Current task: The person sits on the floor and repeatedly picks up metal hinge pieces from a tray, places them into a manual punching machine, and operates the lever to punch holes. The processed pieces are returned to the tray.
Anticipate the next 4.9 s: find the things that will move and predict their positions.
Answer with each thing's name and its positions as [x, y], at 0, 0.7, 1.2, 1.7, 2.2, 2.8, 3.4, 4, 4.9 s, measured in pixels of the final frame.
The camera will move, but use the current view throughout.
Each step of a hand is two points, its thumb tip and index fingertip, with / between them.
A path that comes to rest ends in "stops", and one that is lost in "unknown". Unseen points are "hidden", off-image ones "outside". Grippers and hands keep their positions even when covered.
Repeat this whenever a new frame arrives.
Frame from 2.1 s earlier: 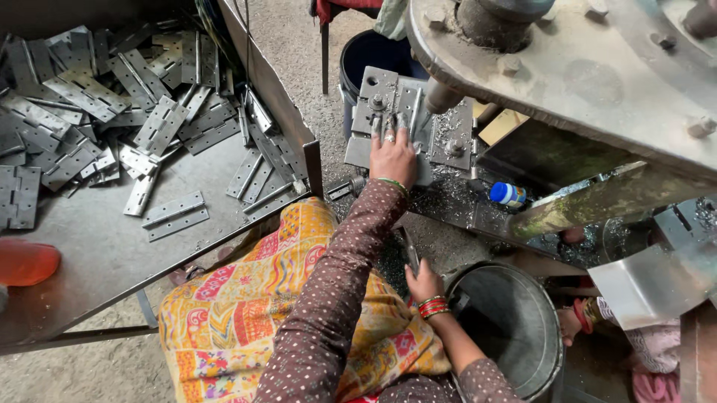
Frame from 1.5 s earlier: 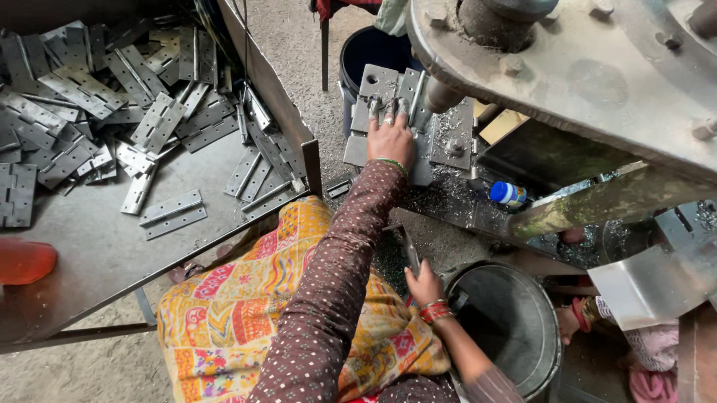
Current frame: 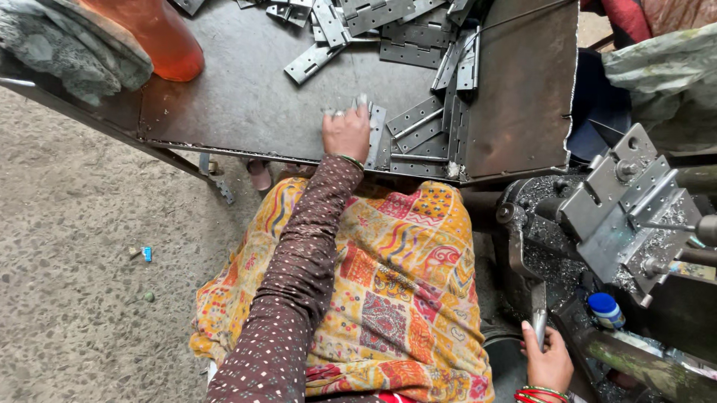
metal machine lever: [539, 317] [537, 317] [526, 308] [504, 315] [505, 316] [479, 303] [464, 297] [475, 304] [468, 302]
steel hinge: [650, 193] [650, 193] [650, 193] [650, 193] [650, 193] [654, 192] [652, 196] [653, 174] hidden
steel hinge: [373, 137] [372, 134] [392, 130] [538, 235] [646, 295] [631, 257] [630, 259] [625, 235] [642, 229]
left hand: [359, 117]/[361, 95] [390, 98]/[374, 90] [376, 102]/[379, 86] [498, 204]/[494, 187] [561, 302]/[594, 267] [573, 268]/[569, 251] [572, 263]/[574, 245] [571, 242]/[567, 229] [576, 242]/[576, 229]
right hand: [526, 325]/[535, 328] [525, 323]/[531, 327] [512, 321]/[520, 325] [493, 323]/[503, 324] [493, 325]/[503, 330] [466, 313]/[476, 317] [456, 307]/[463, 312] [464, 314]/[468, 320] [457, 310]/[466, 317]

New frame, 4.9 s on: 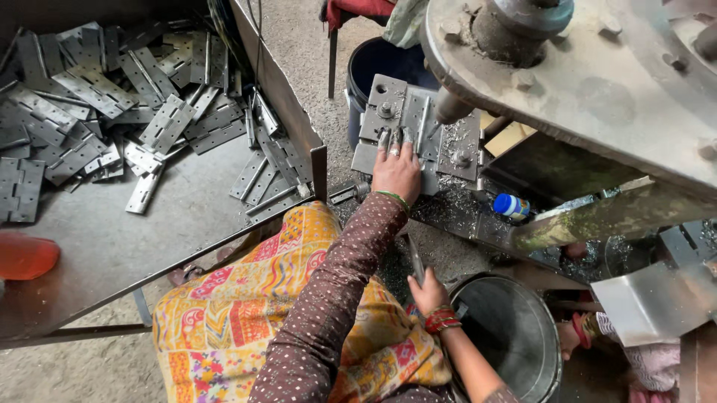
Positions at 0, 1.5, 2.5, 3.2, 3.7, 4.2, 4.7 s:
steel hinge: [421, 125] [409, 151] [414, 152] [414, 153] [412, 139] [418, 138] [421, 126]
left hand: [412, 163]/[410, 155] [435, 158]/[430, 152] [409, 177]/[403, 166] [409, 177]/[403, 170] [407, 167]/[404, 155] [407, 173]/[404, 161] [411, 164]/[410, 156]
right hand: [411, 274]/[424, 273] [433, 262]/[444, 256] [416, 273]/[427, 281] [408, 268]/[419, 268] [417, 274]/[428, 281] [417, 272]/[429, 277] [409, 274]/[422, 277]

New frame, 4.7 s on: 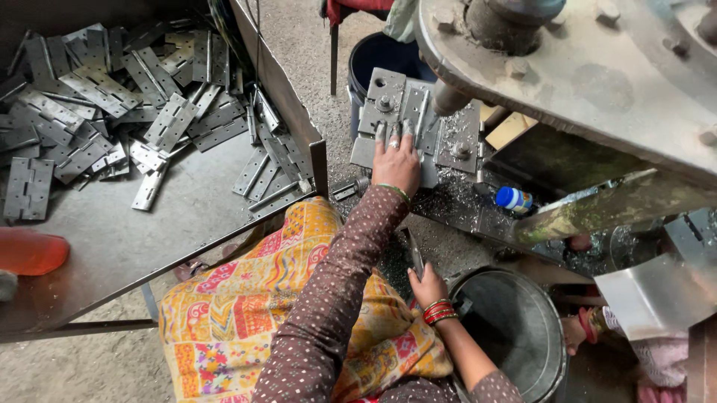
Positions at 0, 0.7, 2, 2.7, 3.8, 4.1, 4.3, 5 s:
metal machine lever: [414, 254] [419, 253] [441, 230] [445, 228] [436, 228] [436, 231] [432, 235] [430, 240]
steel hinge: [420, 119] [421, 104] [421, 92] stops
steel hinge: [147, 189] [147, 189] [147, 189] [199, 197] [209, 213] [216, 209] [218, 208] [445, 260]
left hand: [410, 158]/[409, 149] [410, 142]/[409, 137] [218, 186]/[199, 173] [213, 211]/[195, 185] [218, 232]/[214, 215] [227, 226]/[225, 215] [226, 224]/[225, 215] [421, 293]/[436, 274]
right hand: [410, 268]/[423, 271] [413, 266]/[427, 271] [439, 247]/[452, 249] [444, 242]/[456, 247] [435, 244]/[451, 251] [434, 248]/[450, 254] [426, 250]/[445, 254] [468, 248]/[450, 241]

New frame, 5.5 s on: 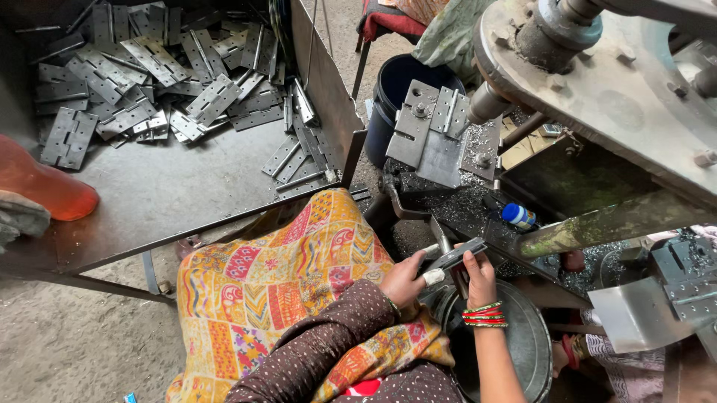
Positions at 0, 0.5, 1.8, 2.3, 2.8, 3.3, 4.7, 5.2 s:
metal machine lever: [443, 241] [436, 226] [446, 256] [437, 241] [418, 255] [424, 256] [415, 260] [436, 251]
steel hinge: [450, 112] [450, 112] [450, 112] [449, 112] [449, 108] [449, 97] hidden hidden
steel hinge: [455, 259] [448, 256] [437, 178] [444, 155] [442, 148] [443, 137] [448, 118] [439, 160]
left hand: [434, 276]/[428, 249] [430, 261]/[435, 249] [435, 211]/[445, 197] [425, 187]/[424, 180] [425, 185]/[423, 175] [429, 169]/[427, 161] [430, 146]/[428, 147] [419, 197]/[424, 178]
right hand: [469, 252]/[459, 247] [472, 254]/[465, 256] [459, 250]/[449, 243] [438, 255]/[446, 247] [408, 273]/[421, 270] [415, 269]/[426, 272] [408, 272]/[421, 271] [446, 252]/[455, 248]

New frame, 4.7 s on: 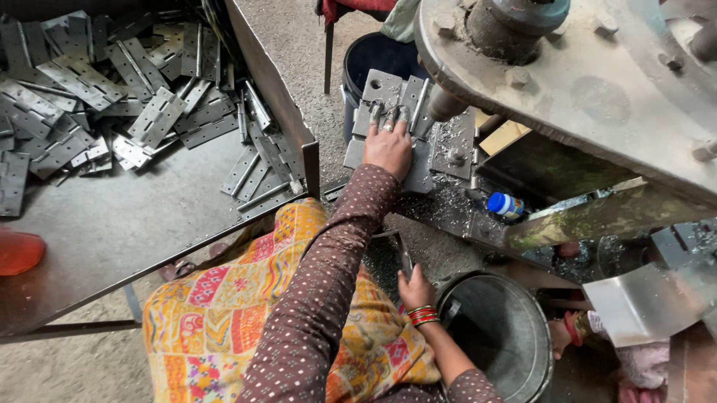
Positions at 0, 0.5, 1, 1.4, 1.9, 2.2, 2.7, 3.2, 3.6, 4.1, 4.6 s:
metal machine lever: [404, 257] [420, 255] [425, 255] [423, 249] [422, 247] [406, 258] [422, 251] [422, 253] [414, 250] [414, 254] [423, 249]
steel hinge: [417, 106] [407, 162] [418, 154] [389, 153] [413, 150] [412, 155] [412, 136] [416, 134] [415, 114] [416, 121] [416, 111]
left hand: [403, 137]/[402, 137] [394, 202]/[398, 179] [424, 182]/[423, 181] [401, 169]/[375, 147] [409, 171]/[404, 164] [406, 177]/[401, 162] [409, 162]/[405, 149] [406, 167]/[404, 159] [407, 148]/[406, 134] [410, 157]/[408, 148] [404, 148]/[405, 140]
right hand: [399, 269]/[413, 266] [433, 253]/[443, 246] [432, 256]/[443, 250] [433, 257]/[444, 250] [426, 260]/[444, 250] [402, 269]/[417, 265] [415, 269]/[431, 270] [411, 269]/[425, 270] [404, 271]/[413, 270] [406, 271]/[419, 271] [414, 272]/[428, 273]

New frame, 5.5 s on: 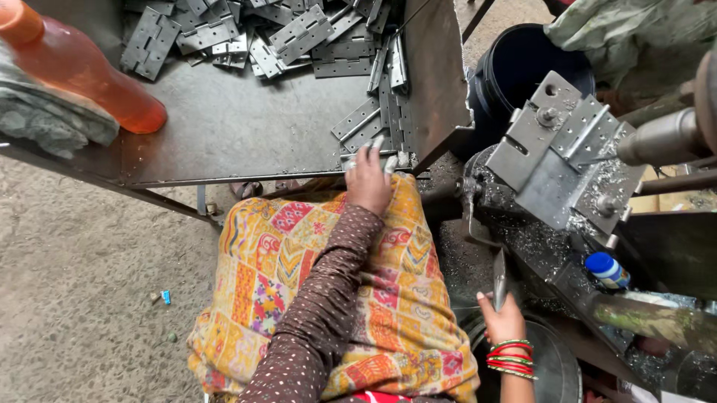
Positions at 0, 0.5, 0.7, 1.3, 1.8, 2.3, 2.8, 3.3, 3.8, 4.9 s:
metal machine lever: [500, 282] [497, 290] [489, 285] [483, 280] [482, 285] [463, 281] [490, 285] [483, 286] [471, 281] [502, 282]
steel hinge: [398, 130] [388, 124] [365, 132] [559, 204] [560, 208] [557, 193] [570, 175] [573, 177] [577, 161] [610, 150]
left hand: [391, 166]/[378, 140] [389, 133]/[376, 135] [355, 136]/[347, 142] [524, 242]/[541, 232] [525, 235]/[533, 206] [523, 214]/[523, 198] [533, 197]/[534, 180] [527, 202]/[525, 195] [534, 194]/[533, 185] [528, 234]/[546, 205]
right hand: [481, 298]/[489, 304] [480, 295]/[489, 301] [474, 293]/[482, 298] [468, 292]/[478, 299] [469, 293]/[477, 299] [455, 290]/[466, 299] [476, 299]/[489, 304] [470, 296]/[483, 301] [460, 291]/[471, 296] [493, 293]/[508, 291]

